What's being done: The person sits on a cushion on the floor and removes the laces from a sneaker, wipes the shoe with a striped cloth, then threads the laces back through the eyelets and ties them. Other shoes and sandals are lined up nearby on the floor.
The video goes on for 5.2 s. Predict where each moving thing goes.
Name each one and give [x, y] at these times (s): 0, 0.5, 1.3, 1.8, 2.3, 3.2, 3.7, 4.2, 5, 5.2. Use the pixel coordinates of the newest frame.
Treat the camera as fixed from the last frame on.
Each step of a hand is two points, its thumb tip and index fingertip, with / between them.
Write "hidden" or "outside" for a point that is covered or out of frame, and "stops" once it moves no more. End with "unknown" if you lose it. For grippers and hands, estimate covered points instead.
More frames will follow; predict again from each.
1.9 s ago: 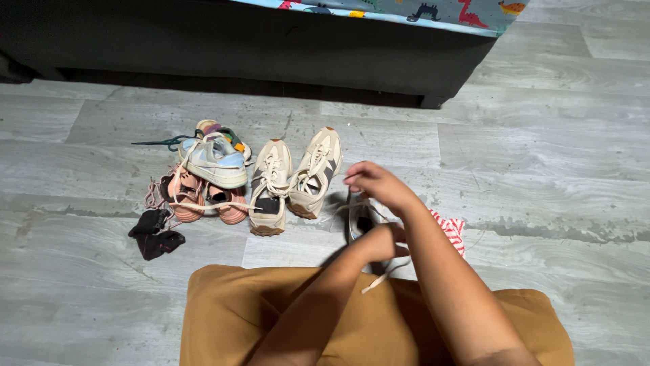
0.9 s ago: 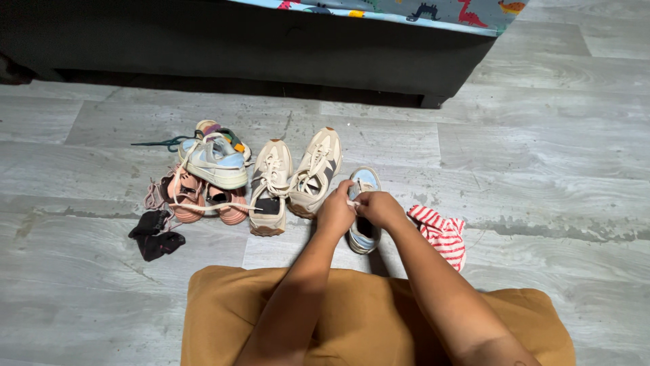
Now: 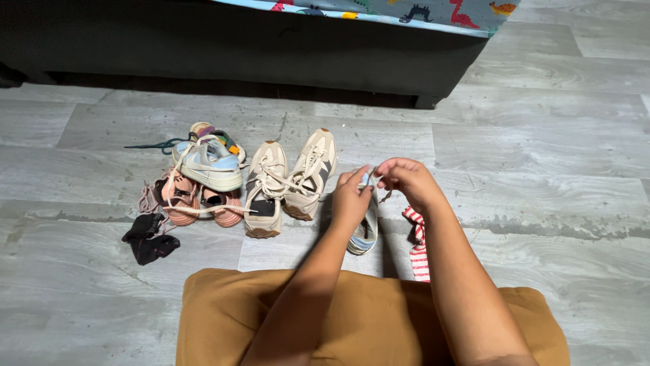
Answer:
light blue and white sneaker: [362, 217] [362, 217] [365, 210] [365, 210] [363, 211] [367, 200] [360, 204] stops
white shoelace: [374, 180] [375, 192] [376, 195] [376, 191] [371, 194] [350, 183] [352, 186] [361, 190] [356, 191] [353, 209]
left hand: [370, 188]/[368, 171] [347, 170]/[349, 165] [360, 204]/[360, 205] [363, 208]/[368, 199] [360, 202]/[362, 202] [329, 179]/[331, 180] [332, 187]/[328, 174] [367, 199]/[365, 196] [353, 224]/[353, 226] [324, 234]/[325, 235]
right hand: [388, 169]/[382, 171] [392, 207]/[393, 209] [378, 202]/[377, 201] [377, 196]/[379, 200] [368, 215]/[373, 198] [380, 207]/[391, 197] [372, 210]/[381, 200] [367, 199]/[373, 196] [369, 198]/[375, 200] [369, 200]/[376, 203]

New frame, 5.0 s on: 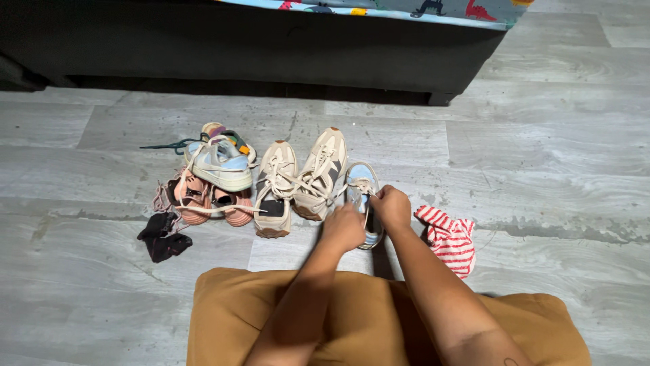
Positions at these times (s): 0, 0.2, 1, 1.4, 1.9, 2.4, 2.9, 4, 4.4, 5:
white shoelace: [361, 190] [359, 208] [365, 191] [358, 175] [352, 170] [351, 176] [358, 179] [364, 196] stops
left hand: [358, 223]/[358, 225] [330, 233]/[331, 234] [348, 201]/[344, 184] [335, 145]/[321, 148] [319, 133]/[329, 138] [339, 147]/[346, 149] [361, 177]/[358, 182] [360, 192]/[355, 196] [358, 193]/[357, 193] [363, 197]/[359, 197]
right hand: [374, 197]/[380, 199] [375, 199]/[381, 201] [382, 205]/[391, 205] [380, 205]/[389, 204] [374, 193]/[379, 190] [359, 182]/[356, 183] [363, 184]/[366, 187] [365, 207]/[364, 205] stops

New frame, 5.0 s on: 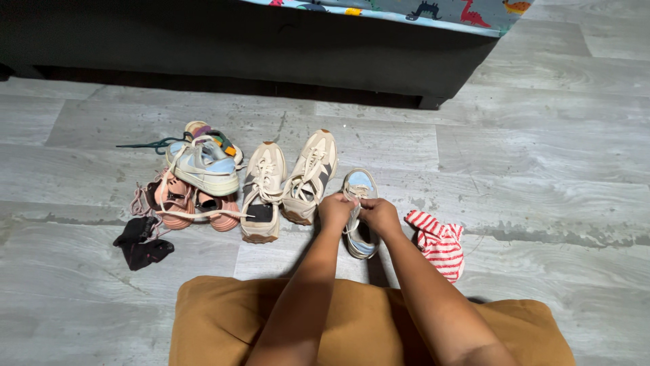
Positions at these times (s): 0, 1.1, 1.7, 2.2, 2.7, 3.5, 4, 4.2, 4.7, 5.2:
light blue and white sneaker: [360, 213] [358, 213] [354, 211] [362, 184] [366, 160] [364, 176] [372, 163] [369, 177] [358, 216] [361, 217]
white shoelace: [356, 198] [354, 198] [355, 191] [360, 171] [361, 145] [358, 154] [374, 152] [371, 167] [377, 195] [376, 193]
left hand: [356, 201]/[352, 200] [353, 210]/[343, 209] [351, 206]/[342, 206] [353, 184]/[347, 185] [353, 159]/[346, 160] [350, 171]/[342, 177] [360, 167]/[354, 166] [358, 179]/[352, 180] [350, 212]/[344, 216] [365, 213]/[364, 194]
right hand: [357, 211]/[357, 205] [374, 207]/[363, 203] [374, 179]/[373, 185] [359, 189]/[359, 177] [367, 166]/[370, 165] [362, 192]/[387, 168] [392, 181]/[398, 162] [383, 193]/[403, 166] [379, 216]/[384, 200] [372, 206]/[375, 204]

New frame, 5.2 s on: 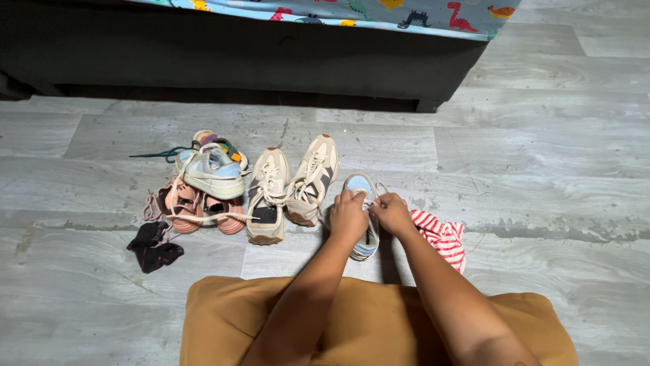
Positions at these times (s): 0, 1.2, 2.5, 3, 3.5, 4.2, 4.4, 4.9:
white shoelace: [377, 193] [380, 199] [372, 200] [365, 202] [361, 197] [344, 166] [351, 163] [371, 173]
left hand: [366, 213]/[364, 195] [358, 219]/[359, 215] [358, 211]/[359, 212] [361, 208]/[355, 209] [348, 175]/[347, 181] [316, 131]/[320, 135] [335, 138]/[336, 140] [369, 196]/[368, 195]
right hand: [373, 207]/[377, 205] [381, 204]/[376, 204] [366, 219]/[373, 197] [363, 225]/[374, 210] [367, 222]/[377, 216] [365, 221]/[375, 216] [365, 221]/[375, 216] [375, 171]/[376, 168]

